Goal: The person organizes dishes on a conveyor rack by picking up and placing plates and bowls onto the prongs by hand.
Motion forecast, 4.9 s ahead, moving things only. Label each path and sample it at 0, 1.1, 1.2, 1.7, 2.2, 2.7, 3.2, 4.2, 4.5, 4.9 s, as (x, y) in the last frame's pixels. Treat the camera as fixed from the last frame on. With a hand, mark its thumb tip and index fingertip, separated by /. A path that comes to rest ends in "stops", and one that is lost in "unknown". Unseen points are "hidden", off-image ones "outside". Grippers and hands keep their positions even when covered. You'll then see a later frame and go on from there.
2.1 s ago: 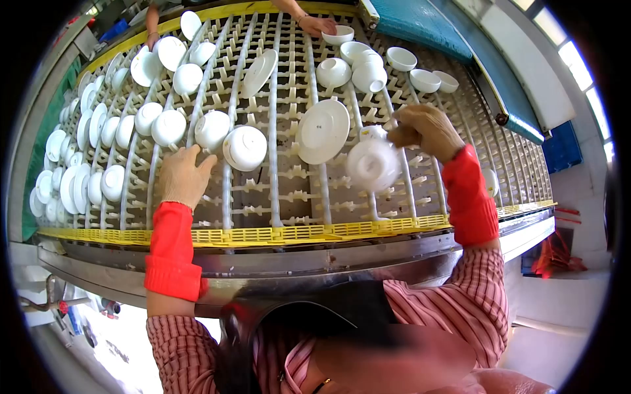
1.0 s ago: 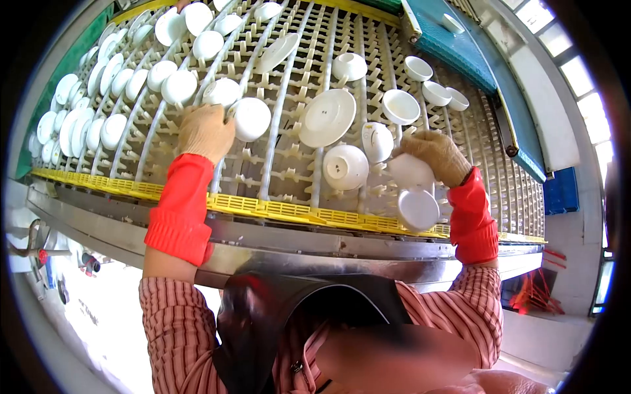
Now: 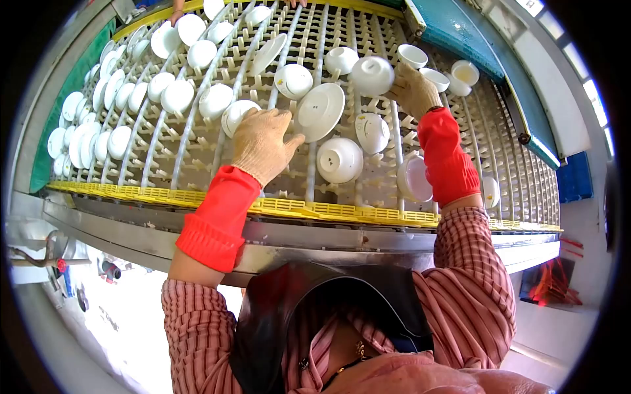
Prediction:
white bowl: (414, 179) (414, 179) (414, 179) (414, 179) (420, 176) (291, 167) (284, 152) stops
white bowl: (372, 76) (352, 77) (340, 74) (337, 79) stops
white bowl: (434, 80) (428, 83) (430, 89) (375, 82) stops
white bowl: (458, 86) (458, 86) (458, 86) (458, 86) (452, 81) (458, 118) (412, 123) stops
white bowl: (490, 192) (490, 192) (490, 192) (490, 192) hidden hidden hidden (489, 181) (491, 172) (516, 162)
left hand: (296, 137)/(284, 116) (404, 113)/(387, 90) (392, 104)/(371, 85) (392, 154)/(383, 124) (419, 203)/(419, 192) (303, 140)/(289, 135) (364, 143)/(360, 113) (389, 166)/(382, 132) (362, 197)/(357, 174) (365, 190)/(359, 172)
right hand: (392, 77)/(393, 69) (417, 91)/(425, 91) (422, 96)/(428, 96) (410, 87)/(407, 76) (448, 85)/(458, 81) (457, 114)/(457, 113) (472, 152)/(476, 139) (481, 191)/(495, 169) (493, 175)/(505, 157) (516, 163)/(537, 135)

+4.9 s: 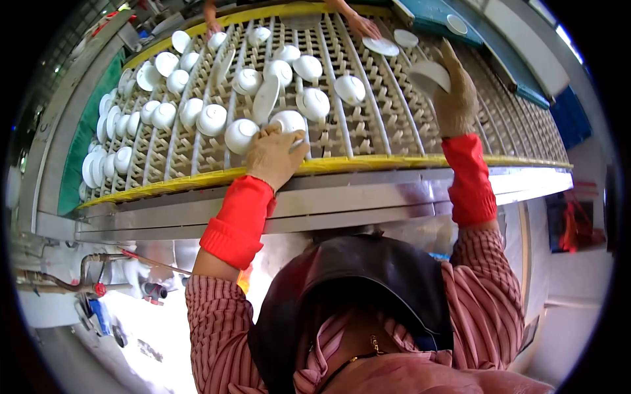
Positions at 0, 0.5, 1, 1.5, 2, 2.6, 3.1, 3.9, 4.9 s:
white bowl: (430, 77) (364, 125) stops
left hand: (304, 146)/(299, 135) (312, 142)/(303, 136) (344, 124)/(336, 108) (345, 124)/(336, 109) (341, 121)/(335, 109) (338, 118)/(331, 107) (335, 110)/(329, 106) (329, 108)/(324, 108) (327, 104)/(321, 106)
right hand: (438, 82)/(441, 45) (394, 126)/(382, 118) (404, 121)/(397, 111) (416, 117)/(411, 106) (426, 116)/(421, 107) (435, 116)/(428, 106) (441, 118)/(435, 110) (451, 121)/(445, 114) (462, 124)/(455, 118)

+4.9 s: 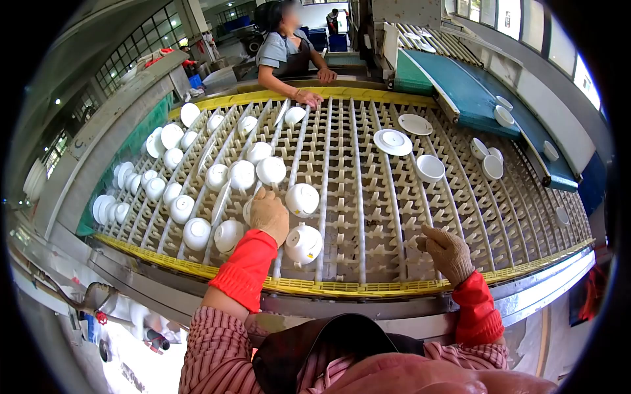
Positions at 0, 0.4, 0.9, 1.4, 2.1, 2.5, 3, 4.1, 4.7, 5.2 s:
white bowl: hidden hidden hidden (468, 203) (468, 203) (468, 203) (468, 203) (468, 203) (474, 190) (351, 191)
left hand: (280, 212)/(277, 213) (278, 212)/(276, 212) (278, 210)/(275, 210) (285, 204)/(282, 205) (286, 207)/(279, 200) (283, 200)/(281, 204) (273, 199)/(270, 203) (434, 199)/(424, 181) (474, 181)/(475, 171) (343, 183)/(339, 169)
right hand: (430, 240)/(426, 231) (435, 241)/(430, 230) (444, 241)/(437, 230) (462, 227)/(458, 218) (468, 220)/(463, 214) (478, 219)/(482, 203) (489, 217)/(501, 206) (500, 220)/(510, 205) (509, 217)/(517, 204) (501, 229)/(504, 210)

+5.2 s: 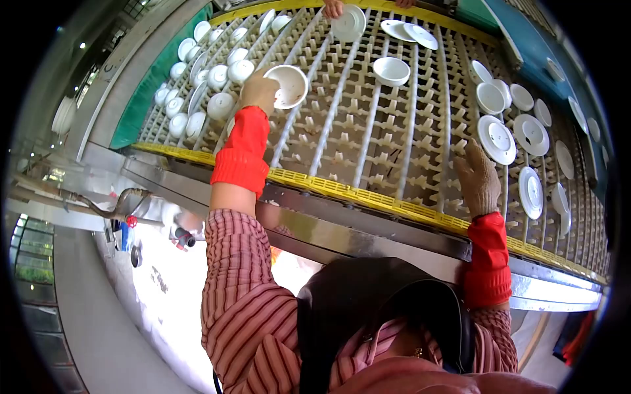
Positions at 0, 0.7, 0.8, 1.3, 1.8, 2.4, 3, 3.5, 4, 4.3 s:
white bowl: (391, 71) (391, 71) (393, 71) (362, 79) (314, 99) stops
stacked white plates: (496, 139) (496, 139) (496, 139) (496, 139) (496, 139) (502, 130) (502, 129) (318, 57) (368, 93) (368, 93)
white plate: (530, 192) (530, 192) (530, 192) (530, 192) (530, 192) (530, 192) (530, 192) (521, 183) (519, 182) (538, 177)
left hand: (271, 80)/(274, 69) (356, 86)/(342, 71) (390, 91)/(375, 69) (369, 74)/(366, 61) (458, 131)/(462, 105) (490, 132)/(495, 122) (496, 122)/(494, 113) (341, 72)/(328, 73) (488, 111)/(479, 89) (492, 108)/(477, 96)
right hand: (458, 161)/(472, 142) (469, 165)/(475, 151) (472, 167)/(477, 153) (486, 171)/(489, 161) (482, 176)/(488, 171) (492, 179)/(498, 177) (492, 188)/(500, 168) (511, 200)/(539, 175) (517, 200)/(536, 170) (541, 188)/(543, 171)

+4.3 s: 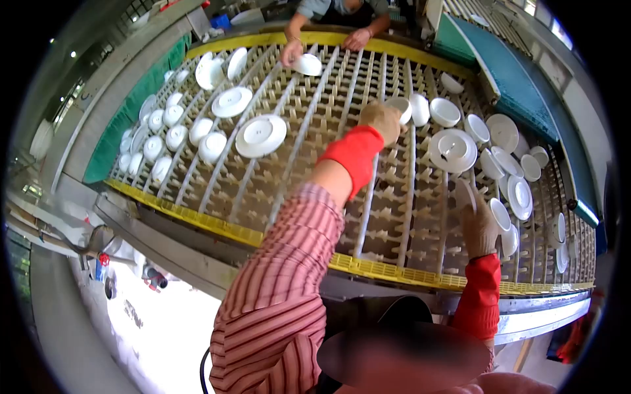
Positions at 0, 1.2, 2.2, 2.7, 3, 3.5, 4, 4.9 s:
white plate: (465, 194) (286, 107) (282, 95) (275, 133) (289, 140) stops
white bowl: (397, 109) (265, 188) stops
white plate: (453, 150) (441, 147) (458, 155) (341, 137) stops
white bowl: hidden hidden hidden (495, 168) (491, 161) (369, 164) (371, 158) (352, 156)
white bowl: hidden hidden hidden (478, 131) (478, 131) (478, 131) (480, 128) (387, 156)
white plate: hidden hidden hidden (506, 163) (506, 163) (506, 163) (506, 163) (494, 157)
left hand: (404, 127)/(388, 117) (253, 142)/(242, 139) (278, 99)/(272, 97) (280, 135)/(262, 110) (360, 165)/(353, 125) (335, 143)/(345, 115) (401, 212)/(409, 183) (450, 252)/(445, 217)
right hand: (466, 207)/(470, 187) (432, 159)/(448, 131) (468, 139)/(470, 127) (423, 134)/(430, 121) (478, 167)/(486, 165) (450, 131)/(454, 132) (471, 131)/(473, 134) (490, 165)/(499, 151)

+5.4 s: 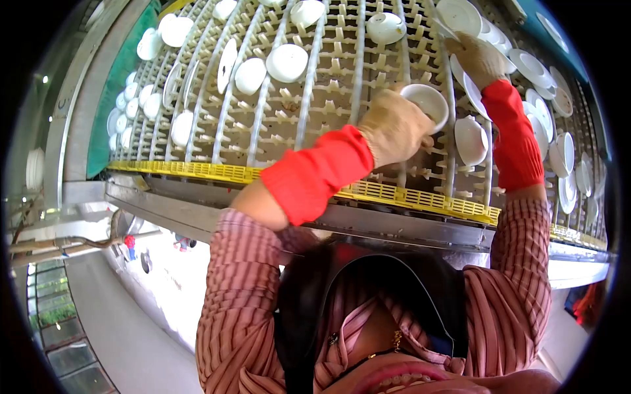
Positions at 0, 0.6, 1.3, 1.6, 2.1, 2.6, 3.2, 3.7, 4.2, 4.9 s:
white plate: (446, 32) (362, 50) stops
white bowl: (426, 106) (234, 122) (230, 124) (230, 124) (230, 124) (230, 124) (230, 124) hidden hidden hidden
stacked white plates: (469, 87) (469, 87) (482, 91) (484, 81) (310, 74) (271, 108) (265, 109) stops
white plate: hidden hidden (548, 134) (548, 134) (520, 122) (529, 129) (539, 141) (564, 161) (565, 151) (588, 190)
left hand: (423, 131)/(428, 122) (220, 124)/(197, 117) (464, 71)/(476, 64) (467, 68)/(472, 61) (307, 73)/(289, 75) (350, 160)/(325, 128) (380, 165)/(364, 145) (517, 124)/(527, 115) (537, 153)/(536, 113) (547, 119)/(533, 98)
right hand: (447, 42)/(456, 37) (447, 45)/(445, 42) (482, 105)/(492, 70) (492, 112)/(505, 79) (506, 128)/(522, 102) (516, 145)/(527, 102) (521, 147)/(529, 106) (537, 164)/(546, 144) (557, 153)/(552, 148) (559, 155)/(559, 147)

